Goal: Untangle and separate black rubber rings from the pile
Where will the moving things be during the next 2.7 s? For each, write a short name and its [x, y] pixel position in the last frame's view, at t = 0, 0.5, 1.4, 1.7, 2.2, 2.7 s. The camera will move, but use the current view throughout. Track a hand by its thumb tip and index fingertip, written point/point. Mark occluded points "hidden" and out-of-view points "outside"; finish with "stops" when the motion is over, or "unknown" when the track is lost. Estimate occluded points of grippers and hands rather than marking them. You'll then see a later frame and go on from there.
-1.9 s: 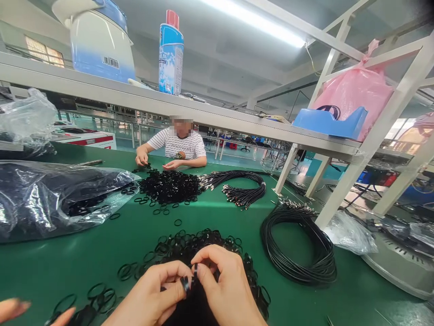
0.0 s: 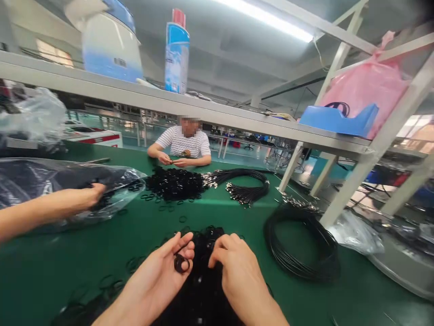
small tangle of black rubber rings: [181, 264] [196, 260] [205, 250] [196, 247] hidden hidden
left hand: [183, 237]/[191, 236] [193, 244]/[203, 236] [209, 251]/[213, 245] [199, 248]/[203, 246] unknown
right hand: [225, 257]/[210, 268] [209, 259]/[203, 262] [217, 251]/[212, 260] [224, 248]/[219, 257] unknown

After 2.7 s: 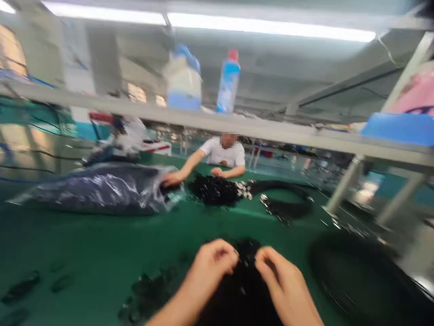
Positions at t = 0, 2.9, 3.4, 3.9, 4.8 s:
clear plastic bag of black rings: [105, 188] [105, 188] [105, 188] [105, 188] [117, 190]
right hand: [264, 262]/[262, 274] [273, 249]/[267, 243] [282, 250]/[276, 250] [293, 250]/[286, 251] unknown

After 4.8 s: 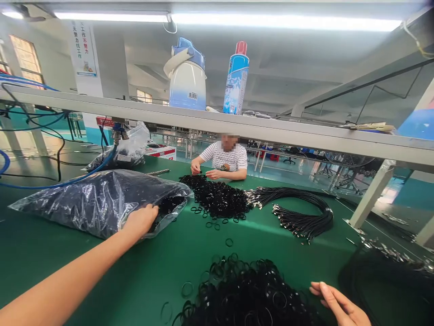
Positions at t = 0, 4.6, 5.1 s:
clear plastic bag of black rings: [108, 203] [167, 215] [167, 215]

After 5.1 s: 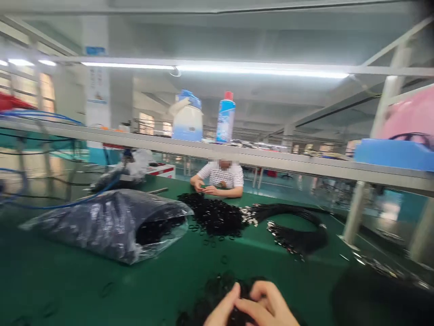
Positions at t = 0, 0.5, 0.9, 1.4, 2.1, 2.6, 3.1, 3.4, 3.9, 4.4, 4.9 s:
large bunch of black rubber rings: hidden hidden [233, 323] [231, 320] [231, 311] [231, 317] outside outside outside outside outside
black rubber ring: hidden hidden [265, 298] [254, 321] [263, 314] [265, 320] outside hidden hidden hidden hidden

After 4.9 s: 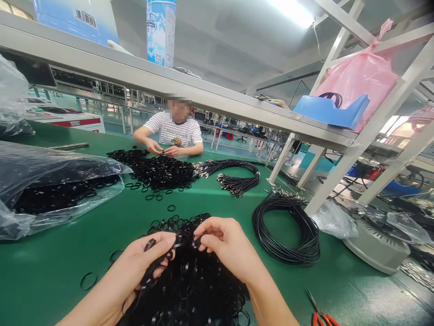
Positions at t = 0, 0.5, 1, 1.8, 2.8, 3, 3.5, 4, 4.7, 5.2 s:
large bunch of black rubber rings: [157, 264] [157, 266] [159, 267] [156, 266] [158, 269] [158, 270] [156, 272] [155, 272] [156, 262] [152, 256]
left hand: [184, 237]/[176, 253] [187, 241]/[171, 260] [185, 238]/[178, 255] [184, 240]/[181, 252] [182, 235]/[177, 262] [185, 236]/[185, 253] [191, 245]/[178, 262] [189, 239]/[170, 264] [189, 247]/[180, 253] [182, 241]/[177, 256]
right hand: [205, 242]/[193, 239] [193, 249]/[187, 239] [203, 242]/[192, 241] [214, 237]/[196, 240] [196, 241]/[188, 245] [196, 240]/[189, 244] [195, 240]/[191, 241] [185, 254]/[178, 258] [187, 252]/[181, 256] [186, 251]/[176, 259]

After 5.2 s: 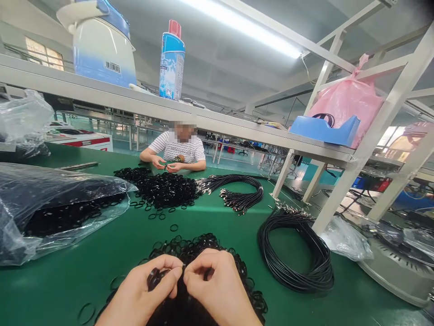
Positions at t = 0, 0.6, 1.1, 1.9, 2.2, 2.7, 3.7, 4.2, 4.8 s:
large bunch of black rubber rings: [158, 280] [161, 283] [157, 279] [160, 299] [158, 294] [162, 282] [160, 282] [158, 296] [165, 294]
left hand: [188, 264]/[183, 280] [183, 273]/[179, 282] [182, 264]/[174, 283] [188, 254]/[183, 280] [187, 256]/[178, 283] [190, 272]/[189, 274] [189, 267]/[187, 272] [185, 261]/[183, 273] [193, 270]/[196, 261]
right hand: [191, 274]/[182, 283] [193, 270]/[185, 279] [216, 257]/[212, 263] [186, 275]/[173, 283] [198, 257]/[193, 259] [194, 263]/[187, 264] [197, 264]/[186, 259] [200, 257]/[193, 255] [176, 286]/[172, 276]

